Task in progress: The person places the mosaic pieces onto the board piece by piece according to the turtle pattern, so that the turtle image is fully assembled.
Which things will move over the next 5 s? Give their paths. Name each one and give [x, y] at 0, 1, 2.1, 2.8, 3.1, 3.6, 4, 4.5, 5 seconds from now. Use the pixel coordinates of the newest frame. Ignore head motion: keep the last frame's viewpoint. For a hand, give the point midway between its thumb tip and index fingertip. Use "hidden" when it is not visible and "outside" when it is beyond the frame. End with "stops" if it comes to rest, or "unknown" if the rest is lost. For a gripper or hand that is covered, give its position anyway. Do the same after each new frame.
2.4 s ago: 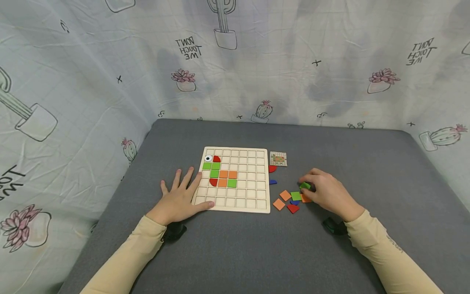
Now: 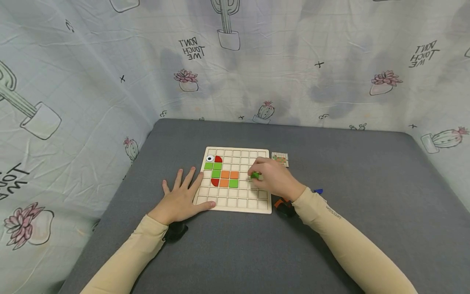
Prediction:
green square tile: [255, 175] [244, 173] stops
right hand: [249, 179] [238, 177] [239, 178] [255, 178] [262, 179] [275, 184] [280, 193] [283, 201] [282, 200]

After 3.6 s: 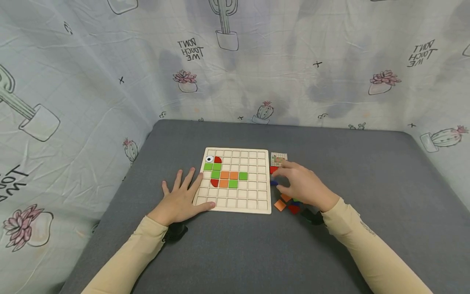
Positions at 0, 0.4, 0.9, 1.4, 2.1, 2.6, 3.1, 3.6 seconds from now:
orange square tile: [286, 198] [286, 198] [286, 195] [286, 197] [286, 197] [286, 196] [281, 190] [263, 184]
right hand: [275, 184] [279, 193] [282, 201] [282, 201] [281, 202] [281, 202] [276, 196] [257, 191]

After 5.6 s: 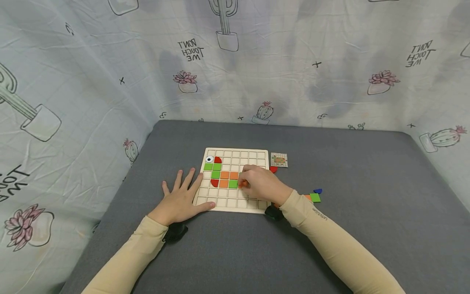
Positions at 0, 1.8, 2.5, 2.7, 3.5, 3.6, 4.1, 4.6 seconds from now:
right hand: [239, 190] [270, 196] [274, 206] stops

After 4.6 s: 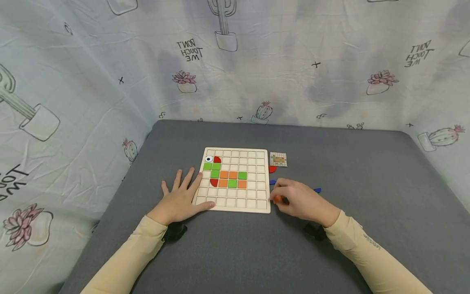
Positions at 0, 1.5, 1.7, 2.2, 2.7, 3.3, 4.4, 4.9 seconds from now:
orange square tile: [278, 198] [252, 173] [252, 173] stops
right hand: [272, 205] [247, 179] [247, 179] [248, 180] [251, 180] [270, 187] [289, 200] [289, 201]

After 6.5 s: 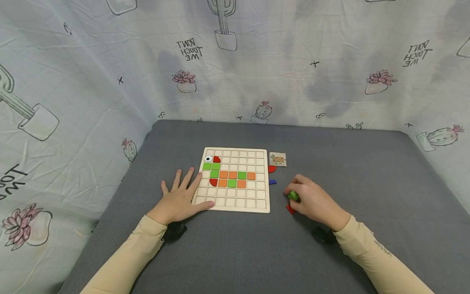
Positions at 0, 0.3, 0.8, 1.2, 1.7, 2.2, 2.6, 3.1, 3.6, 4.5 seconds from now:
green square tile: [294, 195] [287, 193] [268, 188] [260, 182] [252, 182] stops
right hand: [287, 200] [280, 198] [261, 192] [253, 185] [245, 188] [245, 188] [245, 189] [246, 190] [258, 193] [299, 197]

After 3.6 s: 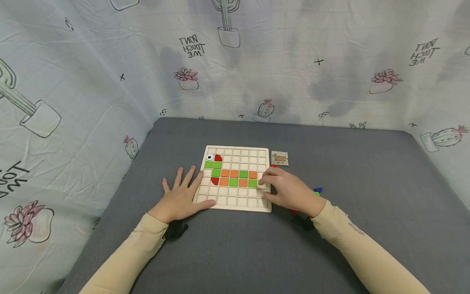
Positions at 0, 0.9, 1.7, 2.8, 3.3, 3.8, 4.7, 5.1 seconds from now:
green square tile: [316, 194] [316, 194] [317, 196] [316, 199] [305, 195] [281, 189] [250, 170] [240, 164]
right hand: [260, 193] [302, 197] [311, 202] [309, 205] [299, 201] [276, 195] [244, 175] [233, 168]

